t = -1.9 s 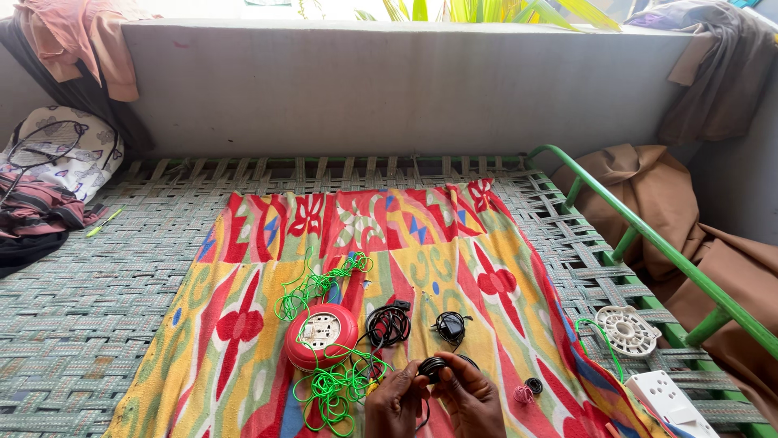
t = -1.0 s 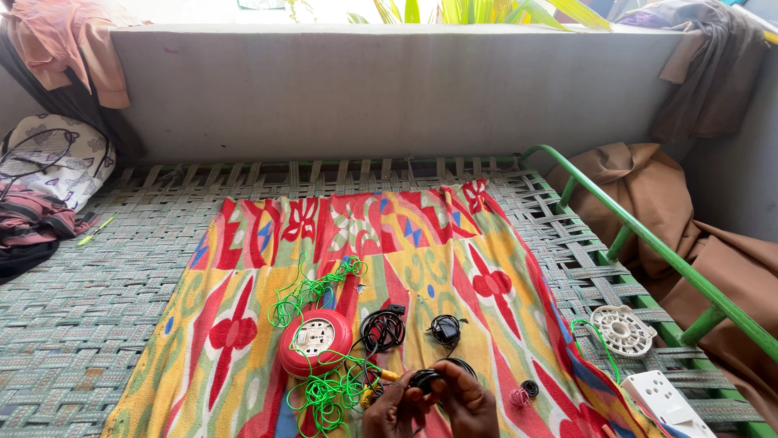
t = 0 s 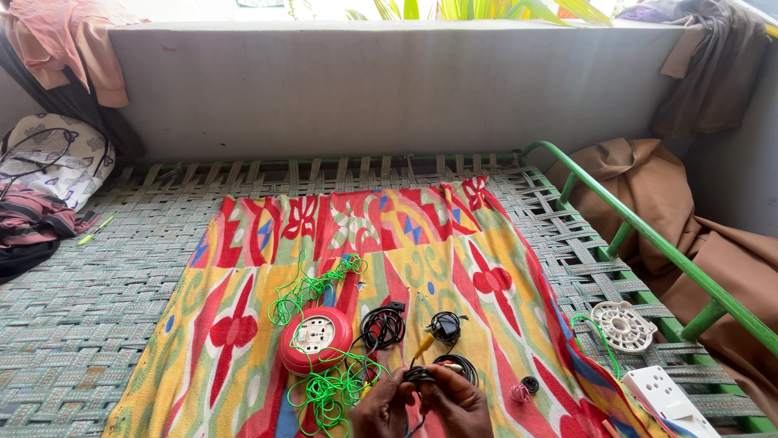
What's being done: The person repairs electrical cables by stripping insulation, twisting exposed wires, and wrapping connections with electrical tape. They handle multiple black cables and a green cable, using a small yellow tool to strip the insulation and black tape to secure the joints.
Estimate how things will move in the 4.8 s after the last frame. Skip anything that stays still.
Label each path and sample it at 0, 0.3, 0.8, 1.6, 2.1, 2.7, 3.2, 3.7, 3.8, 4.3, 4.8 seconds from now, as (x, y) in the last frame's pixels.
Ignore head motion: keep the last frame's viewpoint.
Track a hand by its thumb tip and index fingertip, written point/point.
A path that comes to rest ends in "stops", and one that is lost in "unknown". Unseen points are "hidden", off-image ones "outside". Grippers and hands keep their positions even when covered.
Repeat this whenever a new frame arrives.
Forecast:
black cable coil with yellow plug: (418, 375) (426, 381) (435, 374) (430, 374) (430, 341) (426, 357) (428, 355) (434, 358) (437, 356) (436, 367) (431, 363)
left hand: (403, 388)/(406, 368) (414, 392)/(414, 370) (413, 393)/(421, 370) (421, 388)/(415, 374) (425, 362)/(416, 337) (419, 364)/(408, 345) (421, 364)/(417, 347) (430, 367)/(427, 348) (432, 367)/(429, 346) (424, 374)/(423, 356) (422, 375)/(419, 352)
right hand: (429, 386)/(426, 367) (429, 390)/(431, 369) (447, 378)/(436, 365) (439, 385)/(436, 350) (436, 345)/(429, 331) (435, 365)/(431, 347) (435, 364)/(433, 341) (444, 366)/(440, 345) (445, 364)/(443, 345) (449, 378)/(450, 351) (443, 367)/(440, 350)

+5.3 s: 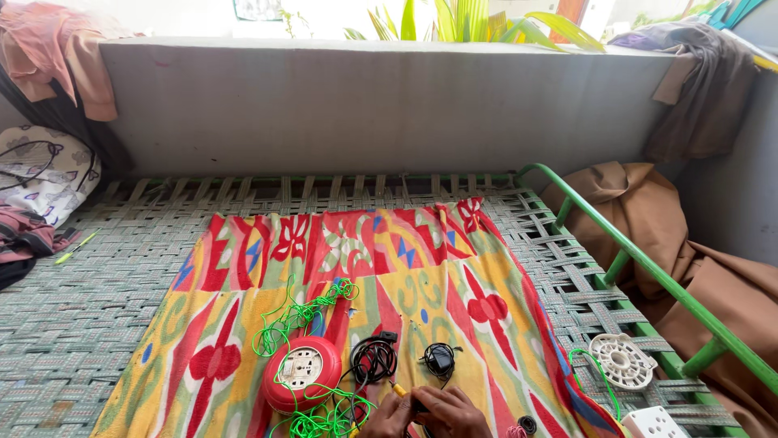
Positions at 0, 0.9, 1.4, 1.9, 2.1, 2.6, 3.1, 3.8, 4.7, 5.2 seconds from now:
left hand: (410, 411)/(410, 390) (398, 408)/(400, 386) (401, 414)/(395, 401) (399, 421)/(395, 409) (405, 421)/(394, 403) (404, 416)/(402, 385) (413, 424)/(403, 388) (419, 421)/(392, 375) (408, 419)/(394, 402) (409, 428)/(391, 421)
right hand: (422, 420)/(422, 393) (418, 410)/(416, 386) (422, 407)/(417, 389) (414, 423)/(415, 383) (418, 422)/(411, 398) (424, 403)/(418, 385) (429, 406)/(423, 389) (431, 415)/(428, 390) (429, 410)/(421, 399) (430, 402)/(424, 388)

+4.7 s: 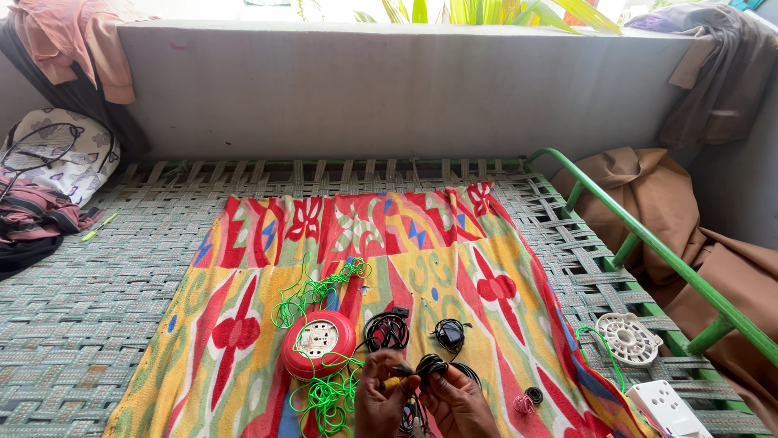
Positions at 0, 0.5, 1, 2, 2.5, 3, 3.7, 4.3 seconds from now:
black cable coil with yellow plug: (429, 367) (429, 361) (431, 364) (400, 349) (371, 341) (352, 332) (328, 341) (302, 436)
black cable with red plug: hidden hidden hidden hidden (410, 365) (407, 412) (399, 358) (368, 415)
left hand: (418, 379)/(405, 364) (419, 386)/(402, 379) (421, 381)/(411, 362) (398, 354)/(403, 348) (369, 346)/(378, 341) (350, 344)/(357, 332) (327, 354)/(334, 344) (312, 404)/(312, 404)
right hand: (438, 373)/(430, 364) (439, 366)/(433, 354) (441, 373)/(434, 361) (416, 388)/(414, 369) (430, 384)/(428, 382) (413, 414)/(409, 418) (436, 371)/(436, 365) (424, 393)/(429, 387)

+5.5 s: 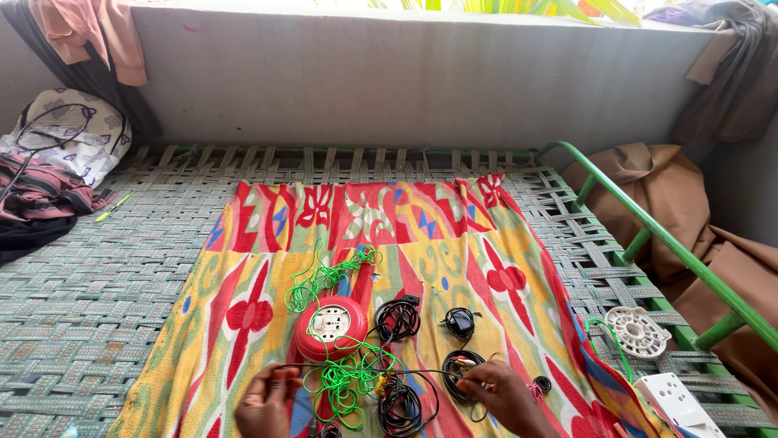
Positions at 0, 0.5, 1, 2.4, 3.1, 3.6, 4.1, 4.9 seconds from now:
black cable with red plug: (379, 370) (430, 414) (394, 373) (419, 364) (428, 368) (419, 383) (413, 373) (421, 374)
left hand: (285, 368)/(289, 363) (429, 409)/(435, 380) (308, 371)/(309, 369) (406, 362)/(411, 356) (415, 382)/(411, 389) (414, 379)/(416, 371) (423, 390)/(422, 387) (387, 365)/(396, 373)
right hand: (461, 387)/(462, 381) (433, 416)/(422, 402) (464, 373)/(457, 379) (424, 393)/(422, 387) (448, 355)/(441, 352) (426, 407)/(423, 397) (433, 388)/(423, 372) (468, 360)/(468, 351)

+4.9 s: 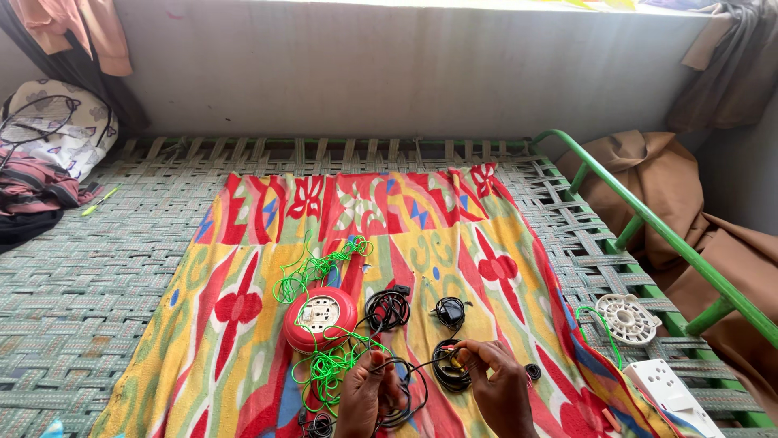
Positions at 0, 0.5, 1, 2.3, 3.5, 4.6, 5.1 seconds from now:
black cable with red plug: (417, 367) (439, 356) (426, 360) (428, 362) (428, 352) (424, 362) (423, 363)
left hand: (382, 359)/(391, 367) (382, 379)/(379, 377) (382, 362)/(387, 350) (411, 359)/(423, 369) (419, 369)/(416, 357) (413, 365)/(418, 366) (413, 366)/(421, 377)
right hand: (463, 353)/(463, 344) (508, 336)/(504, 330) (469, 343)/(462, 336) (446, 365)/(440, 357) (448, 358)/(442, 351) (439, 363)/(430, 356) (431, 368)/(429, 361)

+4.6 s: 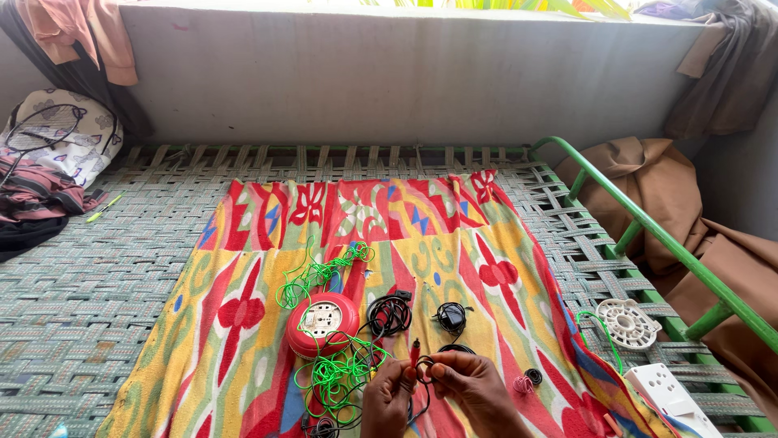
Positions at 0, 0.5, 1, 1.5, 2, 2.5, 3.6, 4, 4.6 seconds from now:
black cable with red plug: (423, 366) (422, 368) (421, 364) (421, 375) (430, 363) (417, 375) (436, 357) (429, 360) (421, 367)
right hand: (438, 367)/(429, 360) (429, 373)/(428, 365) (429, 362)/(431, 361) (427, 372)/(420, 352) (440, 360)/(437, 349) (431, 379)/(424, 373) (456, 360)/(453, 352) (446, 370)/(442, 362) (434, 375)/(427, 359)

